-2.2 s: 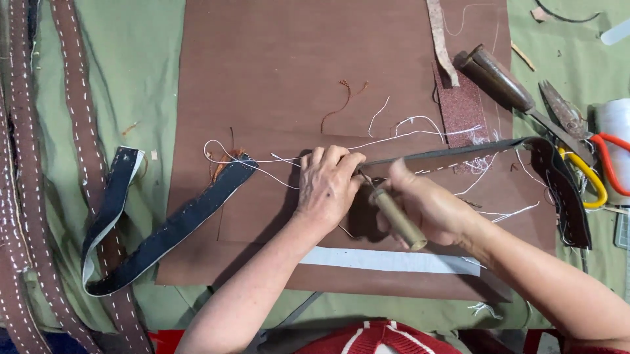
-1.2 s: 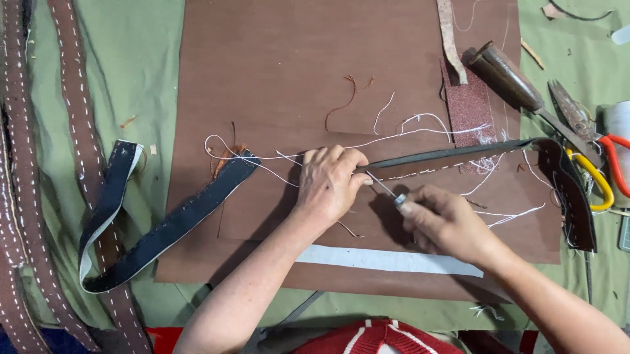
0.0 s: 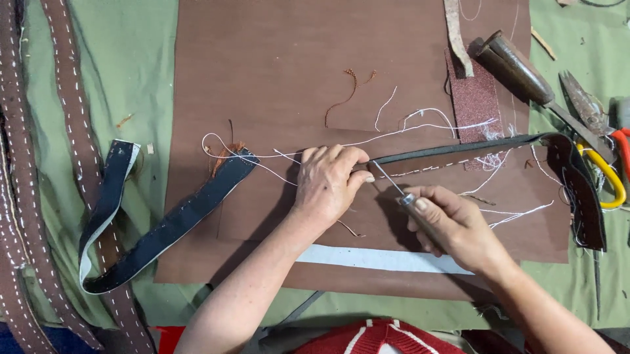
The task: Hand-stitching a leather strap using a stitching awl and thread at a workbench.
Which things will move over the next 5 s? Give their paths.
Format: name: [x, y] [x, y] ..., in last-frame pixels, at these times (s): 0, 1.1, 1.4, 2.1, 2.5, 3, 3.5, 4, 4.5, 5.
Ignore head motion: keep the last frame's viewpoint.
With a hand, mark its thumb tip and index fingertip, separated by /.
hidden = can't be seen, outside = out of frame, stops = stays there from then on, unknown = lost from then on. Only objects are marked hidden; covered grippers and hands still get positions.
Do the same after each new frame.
wooden-handled stitching awl: [407, 200] [394, 203] [390, 200] [380, 199] [377, 188] [368, 170] [390, 171] [407, 176] [415, 154] [408, 145]
brown leather strap with white stitching: [477, 151] [478, 151] [480, 153] [477, 149] [487, 120] [493, 154] [516, 142] [535, 143] [538, 145] [523, 143]
white stitching thread: [207, 145] [207, 145] [207, 145] [207, 145] [207, 141] [221, 143] [268, 142] [340, 163] [338, 162] [333, 164]
left hand: [367, 178]/[364, 159] [357, 176]/[359, 165] [354, 174]/[358, 163] [349, 170]/[352, 163] [349, 151]/[357, 146] [358, 145]/[368, 157] [347, 152]/[329, 137] [383, 139]/[389, 161] [390, 134]/[397, 147] [384, 132]/[396, 139]
right hand: [417, 202]/[401, 197] [397, 208]/[395, 196] [389, 214]/[389, 189] [379, 205]/[376, 193] [372, 197]/[379, 173] [383, 156]/[372, 181] [394, 125]/[359, 150] [412, 121]/[374, 125] [430, 112]/[388, 112] [420, 107]/[388, 106]

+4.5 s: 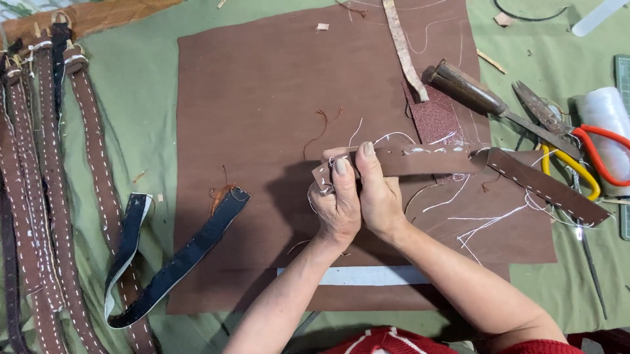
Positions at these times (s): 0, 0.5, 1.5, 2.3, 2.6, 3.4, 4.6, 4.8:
wooden-handled stitching awl: [358, 183] [351, 176] [354, 176] [334, 185] [333, 182] [354, 172] [342, 188] [344, 191]
brown leather strap with white stitching: [463, 162] [449, 162] [451, 167] [438, 123] [433, 129] [441, 115] [448, 132] [449, 131]
white stitching thread: [311, 195] [307, 197] [307, 198] [302, 180] [332, 211] [320, 197] [252, 160] [251, 160]
left hand: [342, 167]/[353, 176] [339, 165]/[353, 169] [338, 155]/[350, 156] [307, 152]/[331, 176] [298, 151]/[331, 170] [344, 218]/[344, 206] [300, 158]/[320, 186] [315, 159]/[328, 185]
right hand: [362, 147]/[332, 151] [354, 144]/[331, 146] [358, 148]/[332, 151] [362, 162]/[351, 162] [338, 176]/[344, 172] [355, 179]/[346, 177] [346, 200]/[339, 192] [354, 188]/[341, 201]

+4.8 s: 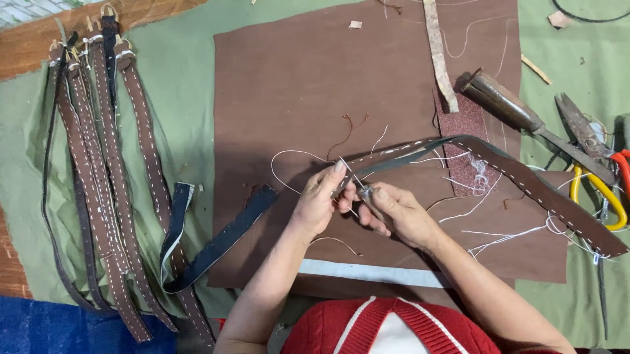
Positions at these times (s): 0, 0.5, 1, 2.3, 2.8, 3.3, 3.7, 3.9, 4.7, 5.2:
wooden-handled stitching awl: [365, 193] [366, 189] [363, 194] [361, 208] [362, 209] [362, 207] [366, 200] stops
brown leather strap with white stitching: [472, 145] [468, 150] [463, 149] [452, 154] [453, 155] [452, 153] [443, 142] [444, 143] [443, 140] [441, 138]
left hand: [341, 161]/[352, 184] [334, 157]/[347, 177] [321, 152]/[336, 174] [320, 169]/[323, 169] [330, 169]/[329, 171] [336, 177]/[334, 177] [320, 175]/[309, 179] [320, 177]/[318, 173] [321, 184]/[335, 175] [341, 175]/[335, 172]
right hand: [375, 191]/[361, 201] [365, 199]/[364, 187] [363, 202]/[359, 192] [363, 210]/[358, 209] [359, 214]/[358, 206] [359, 213]/[360, 206] [364, 205]/[364, 201] [365, 205]/[365, 201] [367, 202]/[365, 199] [370, 199]/[365, 204]

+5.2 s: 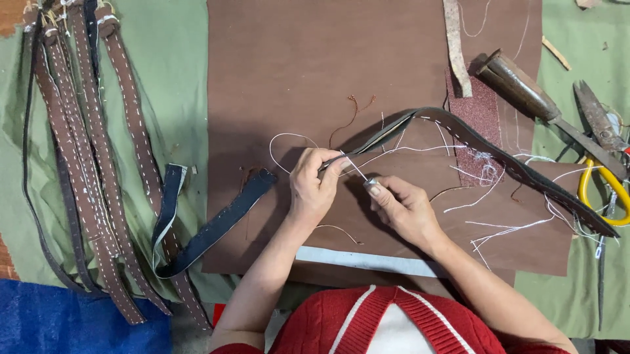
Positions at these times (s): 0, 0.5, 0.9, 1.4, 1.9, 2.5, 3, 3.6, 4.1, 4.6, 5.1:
wooden-handled stitching awl: [372, 185] [368, 187] [377, 187] [375, 181] [388, 182] [374, 174] [365, 170] [364, 170] [365, 171] [365, 171] [365, 162]
brown leather strap with white stitching: [455, 123] [457, 121] [459, 122] [457, 123] [446, 117] [445, 120] [431, 116] [434, 117] stops
white stitching thread: [282, 135] [282, 133] [285, 134] [284, 132] [324, 191] [321, 188] stops
left hand: [346, 160]/[339, 156] [334, 151]/[330, 153] [345, 155]/[340, 148] [345, 156]/[353, 151] [340, 147]/[330, 131] [333, 154]/[318, 129] [331, 155]/[318, 130] [334, 157]/[320, 130] [332, 156]/[320, 130] [333, 157]/[321, 131] [338, 159]/[326, 129]
right hand: [374, 186]/[369, 191] [368, 192]/[365, 190] [382, 179]/[376, 194] [374, 189]/[373, 186] [392, 185]/[385, 198] [372, 183]/[375, 171] [364, 179]/[367, 168] [362, 178]/[364, 167] [364, 177]/[365, 168] [364, 177]/[366, 169] [365, 170]/[365, 160]

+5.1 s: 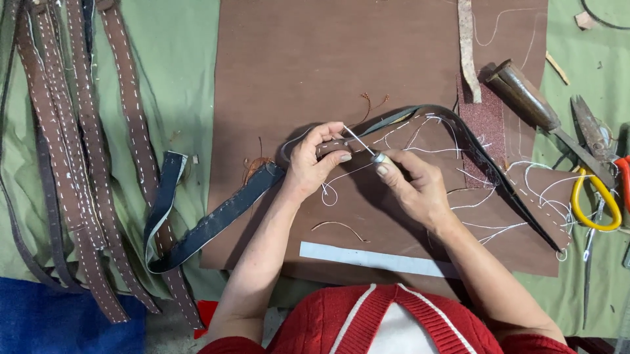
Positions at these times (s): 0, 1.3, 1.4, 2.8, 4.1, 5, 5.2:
wooden-handled stitching awl: [380, 159] [379, 165] [378, 166] [423, 127] [414, 166] [451, 174] [424, 170]
brown leather strap with white stitching: [453, 119] [450, 118] [450, 119] [465, 99] [469, 98] [455, 106] [455, 106]
white stitching thread: [329, 187] [347, 132] [348, 132] [362, 126] [384, 146] [402, 146] [388, 142]
left hand: [350, 155]/[340, 124] [349, 154]/[337, 121] [350, 154]/[337, 120] [339, 147]/[337, 122] [370, 149]/[370, 148] [362, 150]/[367, 146] [359, 148]/[362, 144]
right hand: [380, 167]/[379, 158] [377, 171]/[379, 162] [376, 172]/[378, 163] [430, 131]/[415, 128] [423, 172]/[411, 164] [455, 181]/[451, 186] [424, 183]/[425, 171]

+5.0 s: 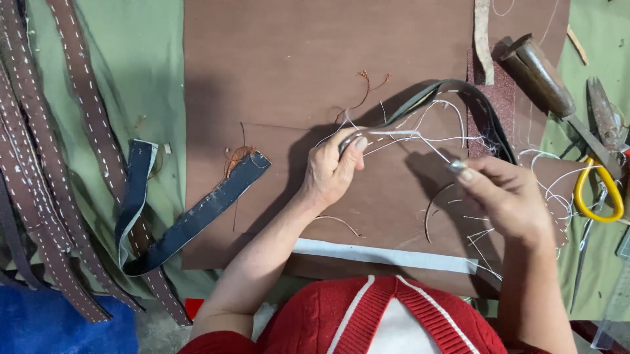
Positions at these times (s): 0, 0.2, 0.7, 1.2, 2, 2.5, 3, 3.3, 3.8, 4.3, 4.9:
wooden-handled stitching awl: [457, 167] [427, 163] [446, 159] [380, 138] [398, 154] [430, 160] [446, 142] [427, 148] [448, 160] [427, 172] [456, 164]
white stitching thread: [404, 134] [388, 129] [389, 127] [349, 118] [378, 149] [389, 157] [395, 165] [394, 172] [392, 168] [389, 179] [394, 163]
left hand: [360, 142]/[366, 136] [357, 139]/[359, 133] [356, 139]/[361, 131] [358, 139]/[365, 133] [364, 141]/[369, 139] [367, 147]/[371, 149] [376, 157]/[378, 156] [377, 157]/[378, 151] [372, 154]/[373, 150] [372, 159]/[377, 156] [367, 151]/[370, 156]
right hand: [461, 175]/[455, 180] [427, 177]/[428, 163] [429, 170]/[439, 152] [374, 139]/[387, 128] [383, 173]/[393, 160] [403, 188]/[401, 175] [418, 170]/[411, 166] [401, 170]/[402, 173] [404, 186]/[409, 180] [389, 197]/[395, 196] [403, 170]/[408, 182]

